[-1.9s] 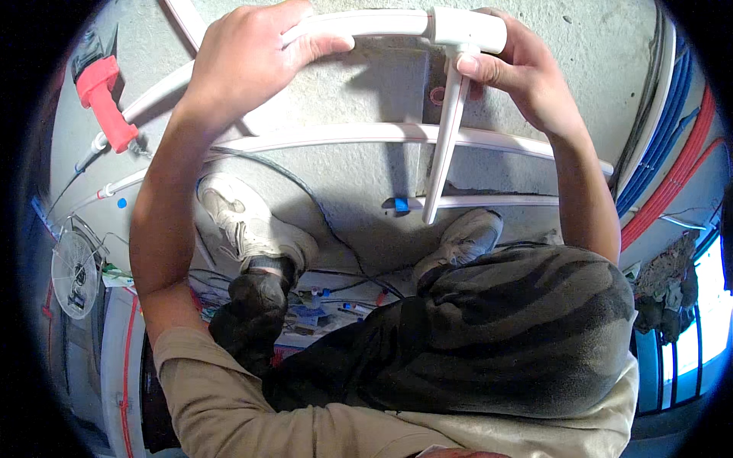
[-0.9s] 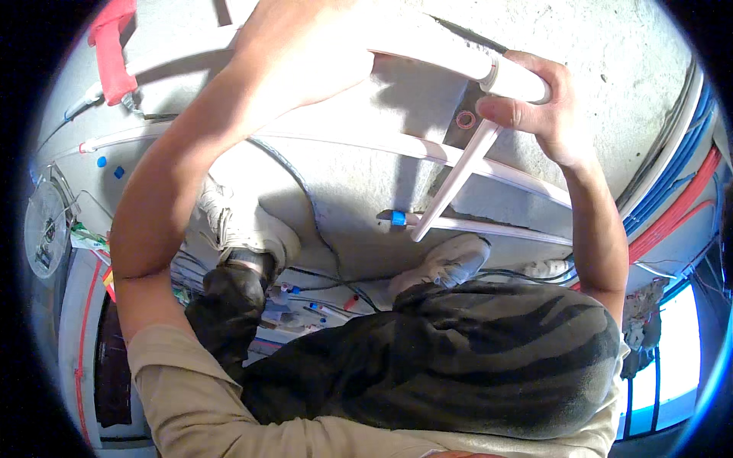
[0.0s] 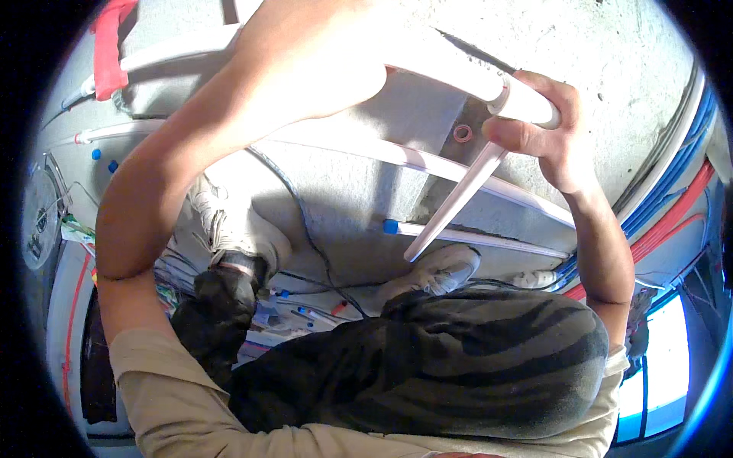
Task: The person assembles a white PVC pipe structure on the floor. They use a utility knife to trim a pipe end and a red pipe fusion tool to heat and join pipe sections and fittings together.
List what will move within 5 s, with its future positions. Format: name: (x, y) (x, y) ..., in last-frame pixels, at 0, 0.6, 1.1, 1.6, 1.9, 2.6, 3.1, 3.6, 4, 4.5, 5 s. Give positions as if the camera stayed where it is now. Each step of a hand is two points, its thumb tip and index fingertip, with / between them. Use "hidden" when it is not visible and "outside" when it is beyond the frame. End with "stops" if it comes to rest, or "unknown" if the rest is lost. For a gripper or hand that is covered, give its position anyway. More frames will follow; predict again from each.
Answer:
white pipe with elbow fitting and thin branch: (426, 57) (428, 58) (426, 59) (428, 55) (427, 55) (404, 67) (408, 71) (415, 69) (419, 72) (412, 79) (391, 67)
left hand: (370, 58)/(353, 49) (341, 65)/(334, 74) (381, 56)/(373, 49) (377, 55)/(369, 48) (377, 55)/(361, 48) (356, 64)/(343, 57) (355, 69)/(348, 61) (370, 66)/(348, 59) (367, 72)/(352, 63) (367, 79)/(351, 69) (361, 72)/(344, 62)
right hand: (492, 133)/(491, 115) (495, 132)/(493, 105) (489, 131)/(492, 87) (490, 131)/(485, 103) (492, 126)/(490, 110) (587, 65)/(500, 58) (574, 49)/(494, 32) (570, 49)/(506, 33) (569, 55)/(494, 41) (572, 61)/(477, 51) (572, 97)/(522, 56)

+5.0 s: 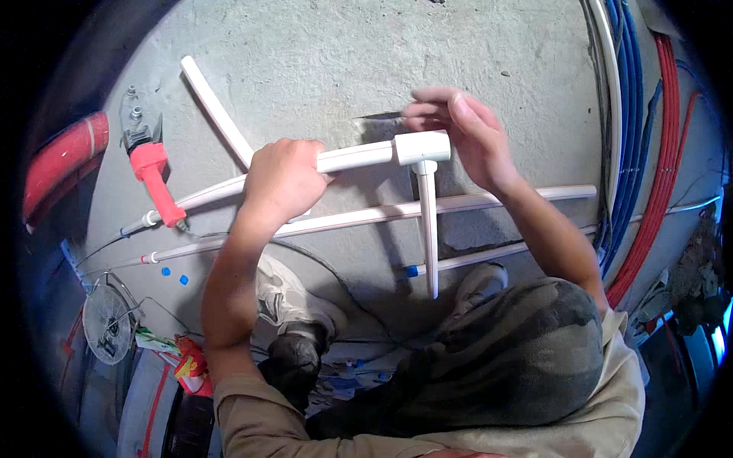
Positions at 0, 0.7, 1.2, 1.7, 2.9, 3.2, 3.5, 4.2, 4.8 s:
white pipe with elbow fitting and thin branch: (349, 157) (293, 83) (295, 62) (323, 107) (332, 124) (334, 130) (347, 147) (371, 171) (363, 178)
long straight white pipe: (366, 215) (356, 229) (359, 236) (356, 268) (348, 206) (346, 207) (351, 220) (327, 209) (327, 209)
small pink tape ring: (423, 176) (423, 176) (423, 176) (423, 176) (423, 176) (423, 176) (423, 176) (423, 176) (454, 148)
left hand: (331, 170)/(320, 168) (292, 109)/(285, 100) (298, 83)/(283, 81) (319, 127)/(316, 119) (308, 138)/(315, 123) (317, 137)/(329, 116) (330, 160)/(333, 149) (374, 182)/(343, 183) (350, 191)/(335, 183)
right hand: (458, 101)/(415, 99) (508, 232)/(507, 221) (514, 257)/(508, 248) (512, 286)/(511, 278) (538, 214)/(526, 200) (531, 217)/(523, 204) (483, 230)/(485, 195) (420, 194)/(420, 168) (432, 182)/(424, 161)

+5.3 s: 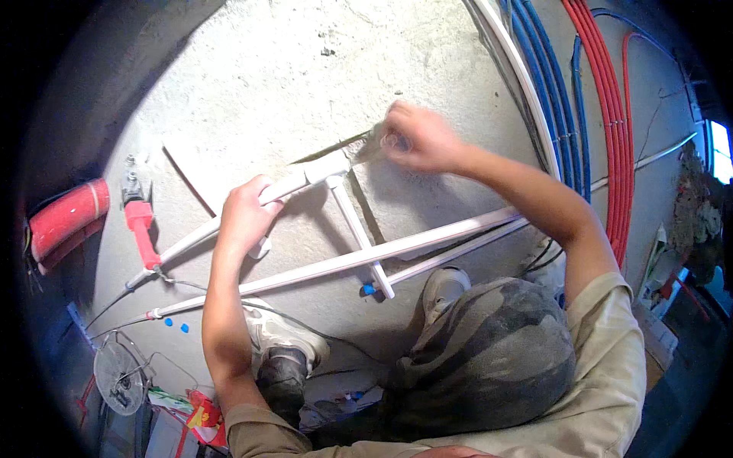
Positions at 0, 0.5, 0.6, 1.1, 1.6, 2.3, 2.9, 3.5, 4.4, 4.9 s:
white pipe with elbow fitting and thin branch: (282, 188) (283, 171) (288, 166) (252, 193) (252, 193) (261, 192) (263, 185) (265, 174) (221, 214) (260, 185)
short white pipe with elbow: (210, 192) (210, 192) (210, 192) (214, 203) (220, 172) (202, 112) stops
small pink tape ring: (393, 141) (411, 62) stops
left hand: (277, 201)/(273, 192) (270, 189)/(274, 178) (271, 187)/(280, 173) (195, 176)/(203, 160) (239, 165)/(218, 149) (217, 96)/(194, 79) (267, 185)/(264, 172) (230, 308)/(227, 307) (143, 261)/(138, 260) (139, 271)/(136, 270)
right hand: (390, 149)/(394, 136) (390, 139)/(390, 110) (419, 223)/(412, 196) (437, 240)/(434, 222) (395, 205)/(411, 174) (368, 195)/(378, 195) (379, 176)/(401, 173) (398, 163)/(418, 162) (399, 169)/(416, 173) (376, 187)/(399, 185)

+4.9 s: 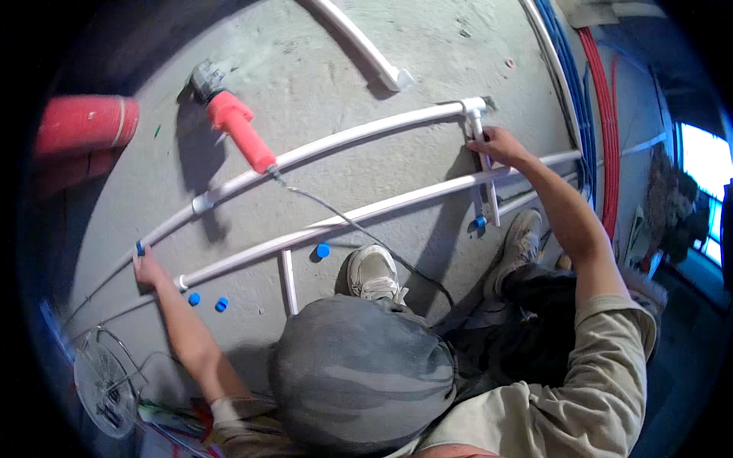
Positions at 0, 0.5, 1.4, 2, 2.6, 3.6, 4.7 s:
white pipe with elbow fitting and thin branch: (372, 127) (380, 127) (404, 124) (411, 122) (436, 123) stops
left hand: (144, 246)/(138, 245) (370, 204)/(371, 174) (362, 151)/(359, 131) (356, 152)/(356, 132) (455, 162)/(444, 162) (480, 176)/(481, 172) (467, 194)/(463, 177)
right hand: (470, 144)/(481, 147) (467, 146)/(475, 151) (466, 158)/(475, 163) (465, 158)/(475, 164) (546, 208)/(551, 210) (448, 378)/(446, 379) (537, 303)/(544, 297)

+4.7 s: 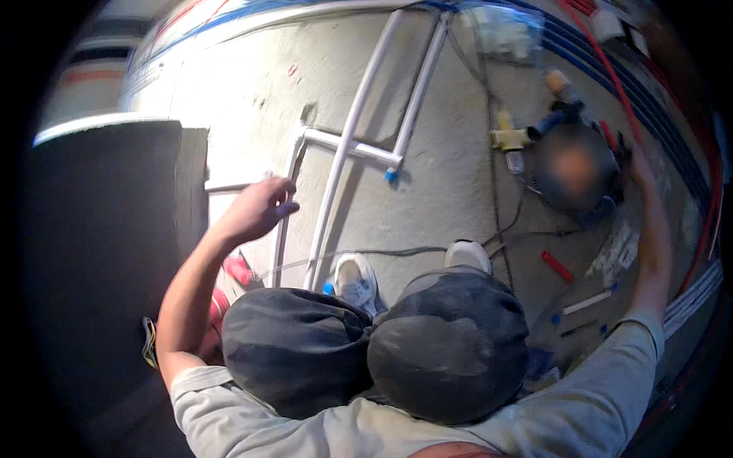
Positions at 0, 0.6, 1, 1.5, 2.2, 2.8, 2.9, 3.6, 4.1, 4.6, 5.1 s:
white pipe with elbow fitting and thin branch: (289, 172) (289, 172) (291, 165) (292, 163) (293, 167) (295, 177) (297, 176) (314, 196) (307, 207) (300, 206) (296, 167)
black pipe cutter: (624, 160) (626, 252) (545, 325) (437, 157) (437, 160) (439, 158) (442, 157) (449, 160) (448, 163) (442, 160) (442, 174)
left hand: (293, 209)/(287, 202) (338, 162)/(345, 155) (362, 155)/(372, 148) (383, 148)/(393, 142) (396, 160)/(398, 153) (402, 167)/(403, 155) (401, 166)/(404, 153) (318, 150)/(318, 148) (318, 151)/(313, 150) (313, 153)/(303, 149) (395, 153)/(399, 149)
right hand: (628, 151)/(631, 137) (647, 252)/(651, 242) (541, 320)/(530, 322) (416, 173)/(424, 175) (405, 173)/(411, 178) (404, 174)/(425, 177) (409, 175)/(429, 179) (423, 169)/(434, 166) (417, 173)/(432, 168) (409, 172)/(429, 172) (414, 179)/(422, 177)

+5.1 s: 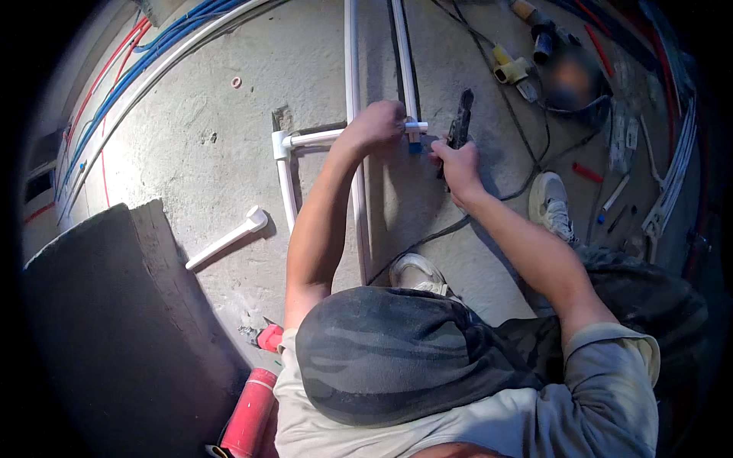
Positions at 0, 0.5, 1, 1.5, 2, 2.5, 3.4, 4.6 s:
black pipe cutter: (458, 128) (435, 186) (420, 194) (412, 170) (413, 153) (414, 151) (447, 148) hidden
small white pipe offcut: hidden hidden hidden hidden hidden (426, 122) (485, 126) hidden
left hand: (402, 125)/(400, 121) (401, 128)/(400, 122) (403, 120)/(399, 117) (403, 120)/(400, 115) (406, 120)/(399, 114) (412, 120)/(399, 112) (409, 122)/(407, 108) (395, 140)/(397, 133)
right hand: (432, 144)/(436, 141) (413, 201)/(420, 195) (400, 212)/(410, 216) (392, 184)/(397, 191) (389, 167)/(398, 176) (390, 156)/(403, 176) (421, 149)/(427, 169) (465, 143)/(452, 129)

